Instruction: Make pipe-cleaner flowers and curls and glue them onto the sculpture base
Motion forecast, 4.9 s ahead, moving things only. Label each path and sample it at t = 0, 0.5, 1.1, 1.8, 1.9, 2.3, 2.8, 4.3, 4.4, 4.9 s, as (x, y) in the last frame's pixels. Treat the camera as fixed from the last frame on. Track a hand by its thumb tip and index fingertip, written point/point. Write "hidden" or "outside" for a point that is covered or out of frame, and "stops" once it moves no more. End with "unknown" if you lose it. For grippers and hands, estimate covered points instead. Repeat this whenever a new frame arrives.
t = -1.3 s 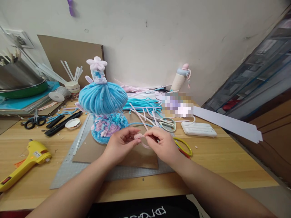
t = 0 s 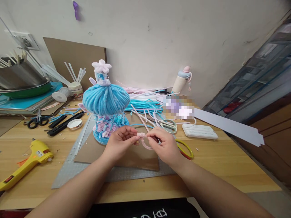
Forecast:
left hand: (141, 137)/(138, 133) (142, 137)/(139, 136) (143, 139)/(140, 139) (140, 136)/(138, 135) (141, 137)/(139, 136) (142, 138)/(141, 138) (141, 140)/(140, 141) (141, 136)/(139, 135) (142, 138)/(141, 138) (143, 139)/(139, 141)
right hand: (150, 138)/(146, 141) (149, 139)/(146, 144) (146, 140)/(144, 143) (147, 135)/(147, 140) (146, 136)/(147, 142) (146, 136)/(143, 138) (144, 139)/(146, 138) (148, 134)/(146, 132) (145, 136)/(141, 139) (149, 133)/(147, 136)

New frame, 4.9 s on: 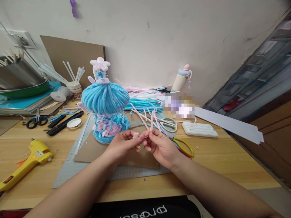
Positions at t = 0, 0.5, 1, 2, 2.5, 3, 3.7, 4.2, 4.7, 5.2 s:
pink pipe cleaner: (142, 136) (143, 137) (145, 139) (143, 138) (141, 141) (140, 142) (141, 140) (140, 142) (142, 145) (143, 147)
left hand: (143, 138)/(139, 140) (143, 137)/(139, 138) (145, 141)/(142, 142) (145, 146)/(143, 149) (143, 142)/(141, 146) (143, 142)/(141, 147) (144, 142)/(140, 140) (141, 140)/(140, 144) (145, 148)/(142, 150) (146, 148)/(143, 150)
right hand: (149, 132)/(147, 135) (152, 131)/(150, 134) (153, 131)/(153, 133) (143, 150)/(135, 143) (143, 144)/(143, 145) (144, 141)/(142, 142) (145, 140)/(143, 142) (143, 143)/(142, 144) (143, 146)/(150, 152) (147, 148)/(150, 152)

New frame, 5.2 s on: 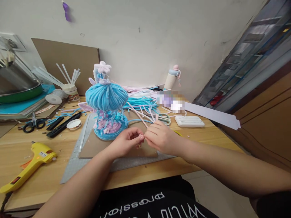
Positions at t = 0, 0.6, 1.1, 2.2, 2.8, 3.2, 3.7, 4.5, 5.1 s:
pink pipe cleaner: (143, 137) (142, 135) (142, 135) (147, 139) (146, 134) (147, 135) (145, 131) (146, 130) (143, 131)
red and yellow handled scissors: (177, 133) (177, 133) (177, 133) (177, 133) (177, 133) (177, 133) (172, 136) (189, 129) (180, 141)
left hand: (145, 137)/(143, 140) (145, 136)/(143, 138) (145, 136)/(141, 138) (141, 133)/(139, 140) (145, 137)/(141, 139) (144, 140)/(143, 143) (143, 132)/(140, 137) (143, 132)/(144, 133) (143, 132)/(141, 137)
right hand: (147, 138)/(149, 141) (146, 137)/(147, 138) (147, 139)/(148, 144) (146, 138)/(141, 139) (144, 137)/(149, 142) (145, 140)/(148, 141) (172, 137)/(171, 137) (181, 126)/(184, 134) (178, 123)/(174, 144)

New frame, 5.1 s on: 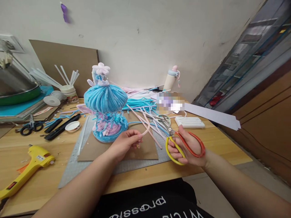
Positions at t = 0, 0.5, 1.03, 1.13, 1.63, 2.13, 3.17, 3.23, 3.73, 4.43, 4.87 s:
red and yellow handled scissors: (180, 142) (167, 163) (160, 159) (159, 159) (158, 159) (158, 158) (165, 130) stops
left hand: (143, 134)/(140, 138) (144, 134)/(144, 132) (146, 136)/(142, 137) (146, 136)/(143, 137) (146, 137)/(143, 138) (145, 138)/(143, 140) (139, 129)/(137, 132) (139, 129)/(137, 132) (140, 130)/(138, 130) (142, 136)/(140, 137) (141, 134)/(141, 135)
right hand: (178, 125)/(174, 145) (156, 166)/(166, 169) (149, 159)/(158, 164) (148, 158)/(158, 164) (151, 150)/(153, 165) (147, 146)/(152, 165) (146, 131)/(145, 129) (140, 133)/(140, 130) (138, 133)/(140, 133) (139, 133)/(143, 135) (141, 131)/(143, 132)

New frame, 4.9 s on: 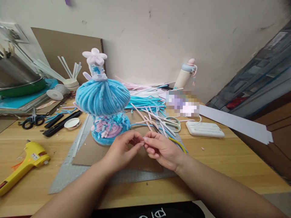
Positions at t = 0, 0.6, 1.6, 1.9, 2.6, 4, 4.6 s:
pink pipe cleaner: (143, 142) (146, 147) (143, 143) (143, 151) (146, 151) (141, 146) (142, 144)
left hand: (144, 143)/(144, 144) (146, 146)/(146, 150) (145, 145)/(144, 141) (147, 153)/(143, 150) (147, 152)/(146, 151) (143, 146)/(141, 146) (144, 143)/(143, 143)
right hand: (144, 140)/(147, 141) (145, 144)/(149, 144) (142, 144)/(146, 143) (143, 152)/(146, 151) (145, 155)/(148, 153) (144, 148)/(146, 151) (147, 148)/(147, 151)

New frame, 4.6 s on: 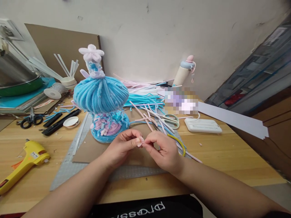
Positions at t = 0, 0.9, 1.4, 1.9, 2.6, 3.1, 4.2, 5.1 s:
pink pipe cleaner: (140, 141) (142, 140) (143, 147) (143, 150) (143, 148) (144, 142) (144, 142) (144, 140)
left hand: (143, 140)/(141, 140) (143, 140)/(140, 140) (145, 145)/(140, 147) (145, 146)/(142, 148) (145, 146)/(142, 148) (143, 140)/(141, 143) (142, 144)/(143, 144) (146, 144)/(142, 140)
right hand: (145, 144)/(145, 147) (147, 141)/(146, 144) (147, 143)/(144, 140) (145, 150)/(148, 150) (144, 149)/(145, 149) (149, 141)/(148, 144) (143, 140)/(144, 142) (149, 140)/(145, 142)

